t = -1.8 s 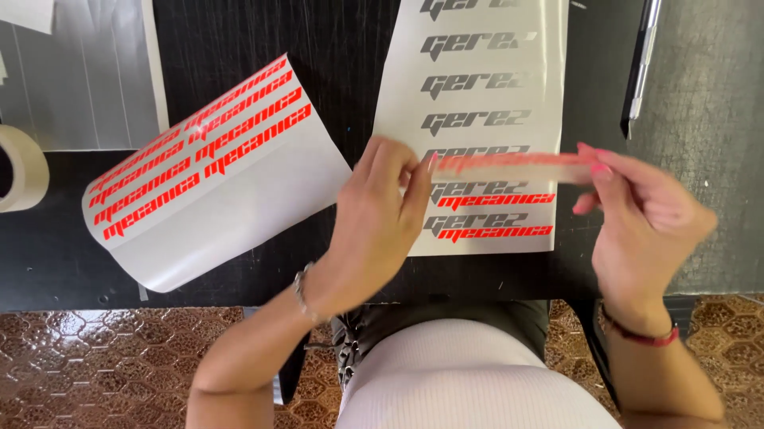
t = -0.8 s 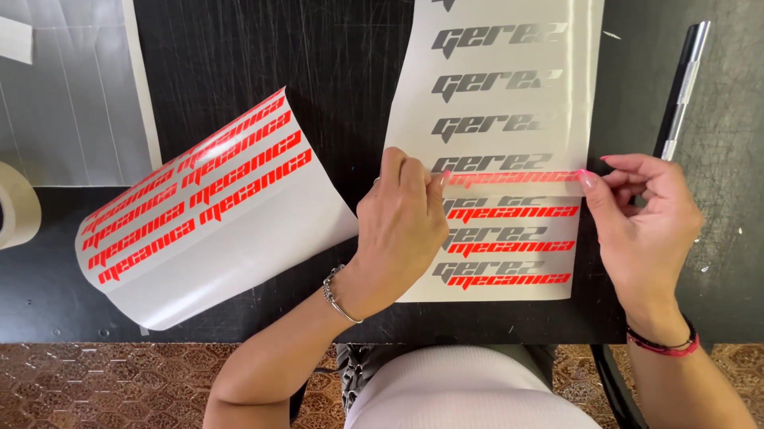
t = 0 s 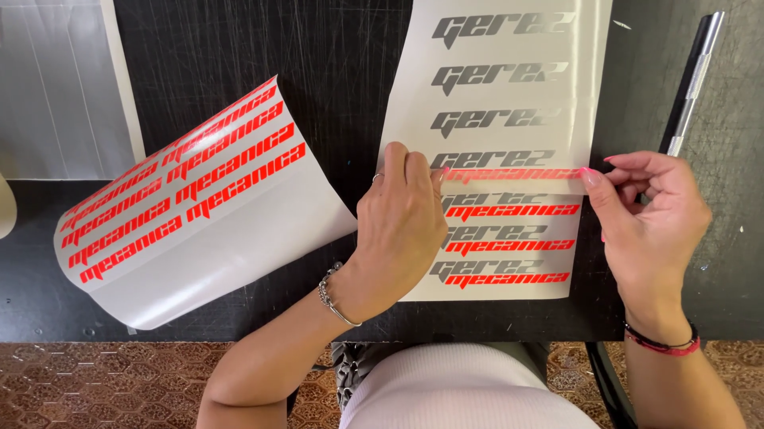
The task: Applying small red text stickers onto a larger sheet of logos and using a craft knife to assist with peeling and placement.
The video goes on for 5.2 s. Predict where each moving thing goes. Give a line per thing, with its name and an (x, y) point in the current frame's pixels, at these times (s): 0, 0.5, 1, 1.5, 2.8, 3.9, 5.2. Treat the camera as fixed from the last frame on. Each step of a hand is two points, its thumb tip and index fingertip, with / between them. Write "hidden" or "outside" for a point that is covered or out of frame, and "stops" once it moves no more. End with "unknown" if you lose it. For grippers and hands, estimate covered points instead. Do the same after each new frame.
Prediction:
left hand: (424, 175)/(419, 190) (428, 175)/(421, 189) (428, 174)/(420, 188) (424, 174)/(418, 187) (412, 179)/(422, 177) (417, 180)/(427, 175) (404, 182)/(421, 195)
right hand: (590, 171)/(616, 163) (590, 170)/(614, 165) (590, 169)/(614, 162) (591, 168)/(612, 161) (581, 169)/(594, 159) (495, 215)/(462, 162) (542, 231)/(505, 169)

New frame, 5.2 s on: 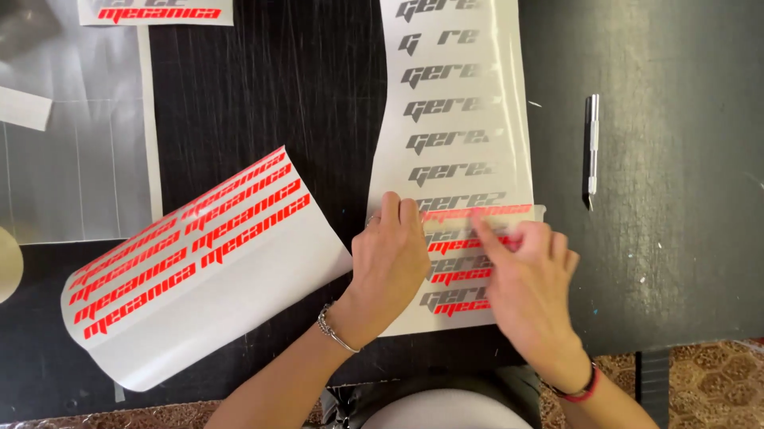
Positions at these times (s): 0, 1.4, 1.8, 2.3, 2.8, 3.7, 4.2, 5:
left hand: (392, 225)/(407, 233) (420, 214)/(408, 227) (425, 215)/(423, 236) (433, 219)/(429, 232) (418, 213)/(411, 229) (418, 214)/(406, 230) stops
right hand: (509, 259)/(472, 209) (537, 210)/(553, 219) (521, 218)/(506, 213) (512, 222)/(496, 224) (519, 220)/(502, 219) (512, 217)/(501, 224) (511, 217)/(501, 223) (509, 220)/(490, 217)

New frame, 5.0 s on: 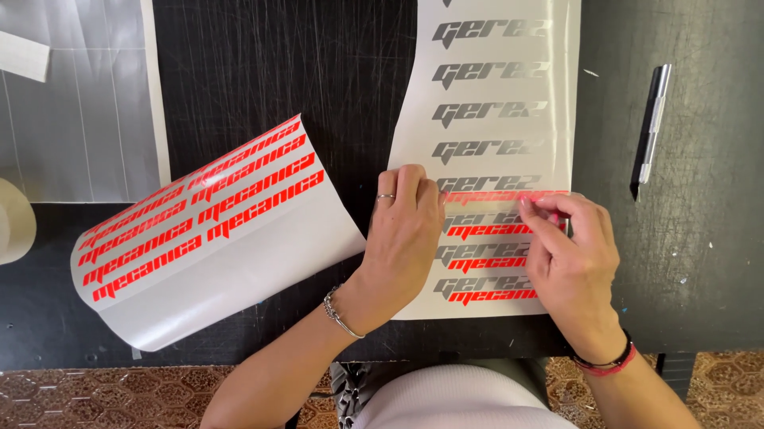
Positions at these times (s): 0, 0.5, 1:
left hand: (437, 197)/(426, 207) (437, 196)/(423, 205) (422, 191)/(427, 209)
right hand: (542, 211)/(521, 207) (536, 230)/(498, 198) (599, 244)/(567, 196)

